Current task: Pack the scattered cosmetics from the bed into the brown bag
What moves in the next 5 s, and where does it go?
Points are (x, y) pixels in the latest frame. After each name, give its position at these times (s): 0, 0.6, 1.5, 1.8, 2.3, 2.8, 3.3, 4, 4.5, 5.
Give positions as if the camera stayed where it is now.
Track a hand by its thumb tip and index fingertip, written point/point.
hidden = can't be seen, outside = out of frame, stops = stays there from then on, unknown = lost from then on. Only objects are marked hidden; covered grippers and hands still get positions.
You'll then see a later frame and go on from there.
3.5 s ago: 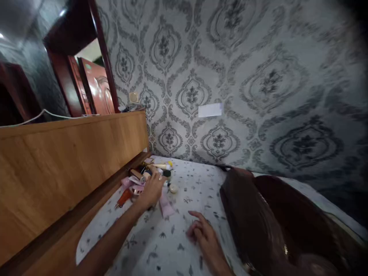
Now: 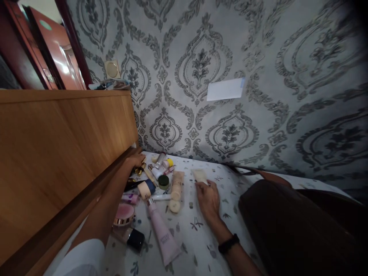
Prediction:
square glittery compact: hidden (149, 150) (212, 259) (214, 262) (216, 263) (216, 261) (218, 257) (188, 237) outside outside
short cream tube with white cap: (201, 178) (188, 184) stops
right hand: (199, 187)/(194, 184) (198, 200)/(196, 192) (214, 265)/(208, 252) (214, 265)/(208, 254) (218, 268)/(210, 253) (235, 249)/(213, 247) (239, 253)/(216, 244) (248, 271)/(212, 247) outside/(229, 258) unknown

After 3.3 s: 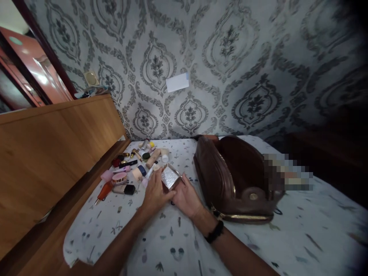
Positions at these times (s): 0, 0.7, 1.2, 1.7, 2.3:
square glittery compact: (170, 177) (154, 172) (167, 181) (185, 196) (217, 174)
left hand: (173, 191)/(162, 167) (150, 174)/(159, 169) (168, 194)/(158, 170) (178, 207)/(173, 174) (221, 189)/(195, 147)
right hand: (179, 171)/(167, 170) (177, 173)/(166, 172) (170, 192)/(170, 171) (198, 214)/(184, 186) (222, 188)/(213, 154)

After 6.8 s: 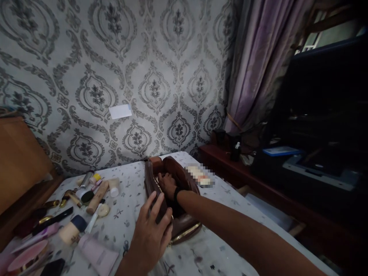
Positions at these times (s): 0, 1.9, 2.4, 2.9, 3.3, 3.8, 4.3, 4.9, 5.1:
long pale pink tube: (97, 255) (97, 255) (97, 255) (97, 255) (97, 255) (97, 255) (97, 255) (95, 247) (94, 248)
left hand: (166, 221)/(172, 210) (165, 223)/(171, 211) (165, 224)/(171, 210) (163, 224)/(170, 207) (141, 240)/(147, 221) (95, 230)/(100, 216) (71, 232)/(73, 218) (39, 243)/(37, 235) (38, 249)/(20, 246)
right hand: (158, 183)/(159, 177) (163, 198)/(160, 189) (164, 195)/(160, 191) (165, 185)/(164, 189) (162, 210)/(152, 205) (116, 241)/(108, 237) (103, 254)/(101, 242) (115, 249)/(102, 236) (115, 247)/(104, 235)

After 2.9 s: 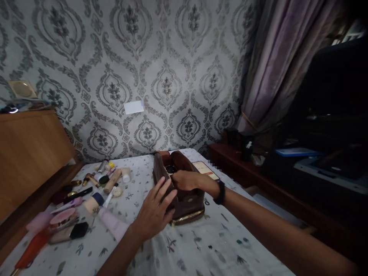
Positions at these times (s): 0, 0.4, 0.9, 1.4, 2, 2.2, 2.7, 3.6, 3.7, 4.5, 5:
round pink powder jar: (63, 219) (63, 219) (63, 219) (63, 219) (61, 218) (60, 217) (98, 200) (118, 206) (118, 204) (122, 209) (123, 209)
left hand: (169, 206)/(175, 192) (149, 217)/(155, 202) (111, 206)/(115, 196) (92, 205)/(94, 195) (70, 209)/(69, 204) (69, 214)/(56, 210) (103, 206)/(90, 189) (120, 214)/(114, 193) (119, 214)/(112, 192) (125, 220)/(116, 197) (127, 218)/(118, 196)
right hand: (172, 174)/(171, 178) (169, 190)/(161, 185) (128, 216)/(122, 212) (118, 223)/(116, 215) (127, 223)/(117, 211) (127, 222)/(118, 210) (123, 213)/(119, 208) (121, 211)/(122, 204) (121, 214)/(122, 204) (117, 223)/(125, 196) (115, 223)/(124, 193)

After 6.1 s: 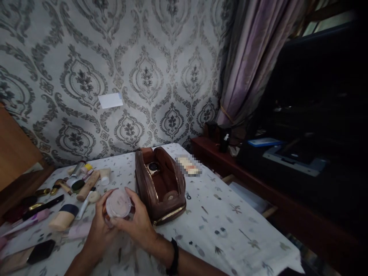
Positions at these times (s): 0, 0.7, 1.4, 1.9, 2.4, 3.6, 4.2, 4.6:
round pink powder jar: (118, 205) (113, 207) (120, 213) (117, 213) (120, 212) hidden (119, 213) (115, 226)
left hand: (122, 213)/(111, 192) (115, 215)/(110, 195) (127, 227)/(117, 202) (125, 223)/(116, 196) (127, 223)/(117, 198) unknown
right hand: (107, 226)/(123, 188) (129, 204)/(123, 197) (126, 208)/(123, 199) (123, 207)/(121, 199) (121, 209)/(117, 204) unknown

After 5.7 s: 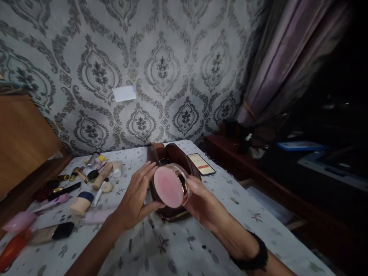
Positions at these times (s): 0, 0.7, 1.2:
round pink powder jar: (171, 186) (169, 150) (167, 161)
left hand: (165, 203)/(158, 167) (164, 192)/(169, 176) (163, 192)/(168, 176)
right hand: (183, 179)/(167, 172) (172, 141)/(167, 146) (162, 166)/(168, 163)

